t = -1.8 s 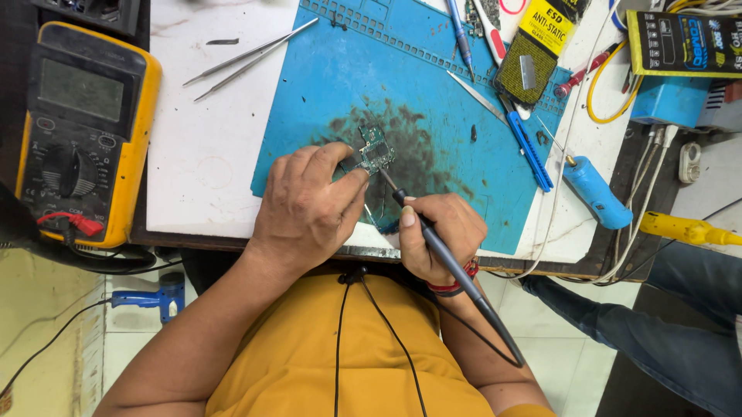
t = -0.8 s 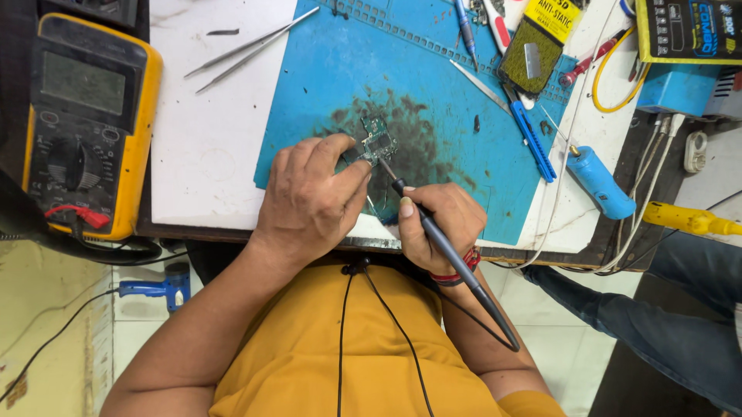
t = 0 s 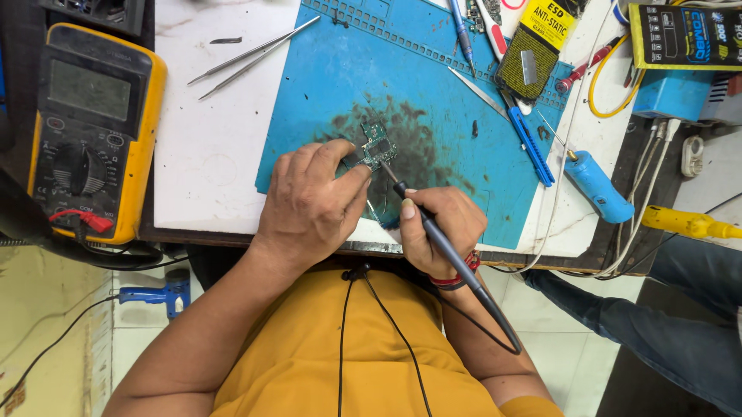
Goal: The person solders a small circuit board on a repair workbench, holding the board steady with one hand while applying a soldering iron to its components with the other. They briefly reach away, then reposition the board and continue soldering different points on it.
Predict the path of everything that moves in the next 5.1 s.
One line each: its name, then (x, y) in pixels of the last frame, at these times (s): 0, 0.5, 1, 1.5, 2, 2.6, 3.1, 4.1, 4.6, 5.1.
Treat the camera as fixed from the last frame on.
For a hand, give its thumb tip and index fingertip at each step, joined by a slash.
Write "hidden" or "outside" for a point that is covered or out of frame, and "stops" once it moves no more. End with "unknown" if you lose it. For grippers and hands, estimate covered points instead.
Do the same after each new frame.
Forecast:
grey soldering iron: (438, 237) (438, 239) (440, 239) (439, 239) (459, 225) (459, 234) (451, 234) stops
small green circuit board: (373, 156) (372, 158) (373, 157) (373, 157) (371, 159) (384, 177) stops
left hand: (364, 186)/(364, 170) (364, 187)/(364, 170) (363, 185)/(363, 170) (363, 185)/(363, 171) (340, 180)/(358, 150) (380, 196)/(368, 144) (381, 196)/(378, 144) stops
right hand: (408, 198)/(414, 196) (408, 200)/(413, 198) (409, 200)/(416, 202) (409, 200)/(413, 198) (440, 203)/(450, 185) (436, 201)/(435, 197) (421, 195)/(425, 196) stops

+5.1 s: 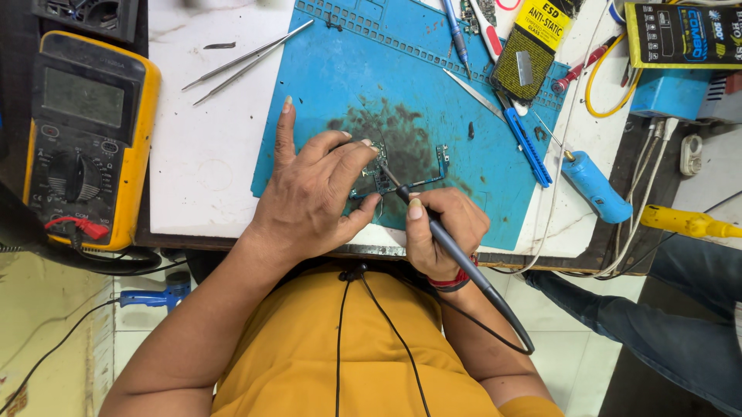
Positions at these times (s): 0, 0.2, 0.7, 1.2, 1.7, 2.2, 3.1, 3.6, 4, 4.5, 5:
right hand: (413, 199)/(420, 201) (413, 200)/(419, 202) (414, 199)/(420, 202) (412, 198)/(418, 198) (415, 197)/(421, 197) (420, 195)/(423, 195) (421, 193)/(425, 195) (421, 197)/(424, 199) (418, 195)/(423, 199) (418, 195)/(423, 197) (428, 193)/(428, 199)

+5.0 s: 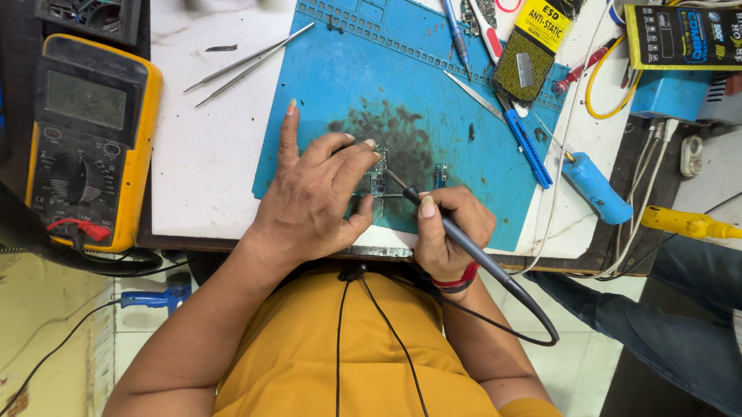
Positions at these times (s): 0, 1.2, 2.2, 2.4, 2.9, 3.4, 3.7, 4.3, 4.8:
right hand: (429, 195)/(429, 201) (422, 194)/(425, 198) (420, 195)/(423, 199) (421, 194)/(424, 199) (422, 196)/(427, 199) (422, 195)/(427, 199) (420, 196)/(424, 200) (438, 196)/(442, 190) (427, 202)/(431, 201)

